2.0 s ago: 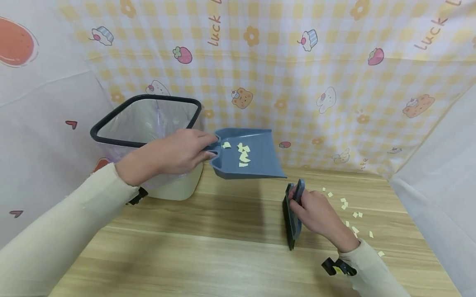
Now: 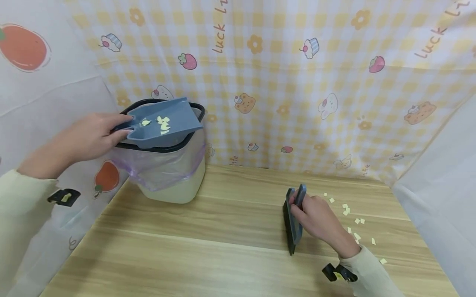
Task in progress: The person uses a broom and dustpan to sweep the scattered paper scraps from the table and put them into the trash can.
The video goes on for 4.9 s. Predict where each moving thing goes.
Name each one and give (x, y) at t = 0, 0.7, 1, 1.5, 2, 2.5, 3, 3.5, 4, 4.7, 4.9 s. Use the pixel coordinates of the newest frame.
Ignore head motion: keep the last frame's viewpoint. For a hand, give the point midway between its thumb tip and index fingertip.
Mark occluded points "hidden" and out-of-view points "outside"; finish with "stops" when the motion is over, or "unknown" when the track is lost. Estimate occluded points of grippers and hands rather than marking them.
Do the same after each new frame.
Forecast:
blue plastic dustpan: (163, 121) (147, 113) (147, 115) (157, 116) (151, 107) (148, 111) (146, 115) (154, 124) (154, 126) (160, 125) (162, 122)
pale yellow paper scraps: (163, 125) (145, 115) (155, 137) (171, 127) (177, 121) (176, 121) (172, 123) (162, 134) (162, 134) (167, 137) (167, 138)
left hand: (126, 125) (111, 119) (110, 114) (122, 107) (117, 115) (113, 121) (110, 124) (121, 121) (121, 121) (127, 123) (125, 121)

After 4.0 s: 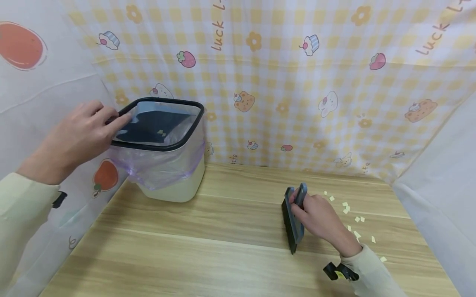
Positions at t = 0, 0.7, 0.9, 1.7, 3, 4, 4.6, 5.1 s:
blue plastic dustpan: (152, 125) (158, 124) (160, 121) (151, 110) (147, 107) (206, 131) (248, 177) (259, 199)
left hand: (119, 119) (125, 122) (123, 120) (116, 118) (104, 116) (159, 139) (207, 175) (222, 193)

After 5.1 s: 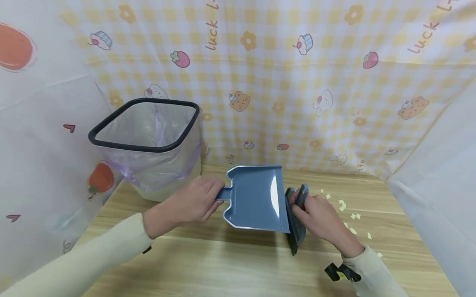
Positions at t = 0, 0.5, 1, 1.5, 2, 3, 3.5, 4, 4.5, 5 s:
blue plastic dustpan: (255, 198) (257, 208) (258, 216) stops
blue hand brush: (295, 219) (295, 219) (295, 219) (295, 218) (306, 213) (369, 200) (350, 196) (324, 190) (308, 211) (325, 202)
pale yellow paper scraps: (342, 205) (342, 205) (342, 205) (342, 205) (342, 205) (342, 205) (342, 205) (326, 211) (310, 219) (311, 227)
left hand: (219, 194) (223, 203) (228, 210) (230, 213) stops
right hand: (292, 206) (294, 206) (294, 207) (293, 206) (305, 198) (365, 188) (346, 192) (321, 193) (310, 219) (322, 211)

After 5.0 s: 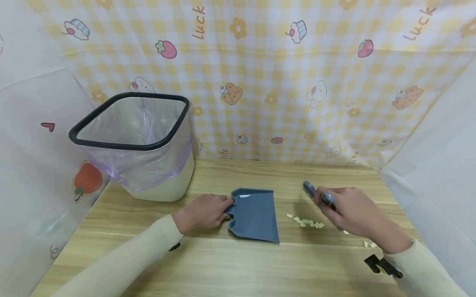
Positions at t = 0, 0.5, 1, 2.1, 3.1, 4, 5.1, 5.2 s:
blue plastic dustpan: (254, 214) (254, 215) (251, 215) (253, 212) (253, 183) (231, 142) (152, 108) (145, 109)
blue hand brush: (321, 196) (317, 223) (275, 214) (298, 211) stops
pale yellow paper scraps: (306, 222) (298, 219) (269, 219) (236, 225) (235, 198) (211, 154) hidden hidden
left hand: (225, 212) (226, 213) (225, 213) (225, 211) (218, 183) (193, 144) (112, 114) (102, 117)
right hand: (318, 206) (305, 211) (269, 204) (295, 198) stops

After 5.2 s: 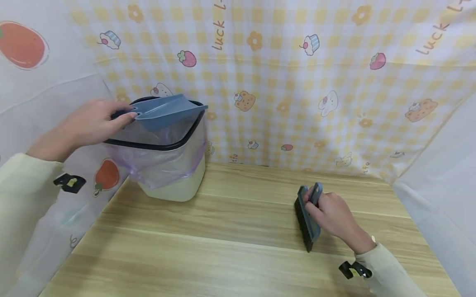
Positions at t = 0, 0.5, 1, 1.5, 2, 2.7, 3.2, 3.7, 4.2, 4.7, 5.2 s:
blue plastic dustpan: (165, 112) (145, 116) (149, 119) (146, 105) (154, 106) (199, 129) (229, 150) (242, 173) (256, 197) (265, 215) (268, 220)
left hand: (128, 118) (108, 123) (116, 121) (107, 113) (109, 119) (156, 138) (186, 157) (204, 175) (224, 195) (237, 212) (241, 217)

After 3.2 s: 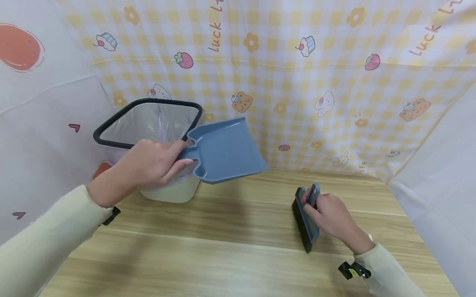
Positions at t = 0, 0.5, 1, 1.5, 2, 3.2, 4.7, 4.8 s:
blue plastic dustpan: (227, 151) (240, 174) (254, 198) (263, 216) (266, 221) stops
blue hand brush: (306, 218) (306, 218) (305, 218) (305, 218) (305, 218) (364, 218) (326, 218) (324, 218)
pale yellow paper scraps: hidden hidden hidden hidden hidden (354, 234) hidden (320, 222)
left hand: (184, 158) (202, 176) (222, 196) (235, 212) (239, 218) stops
right hand: (303, 205) (302, 204) (302, 204) (302, 205) (301, 204) (364, 205) (318, 205) (318, 205)

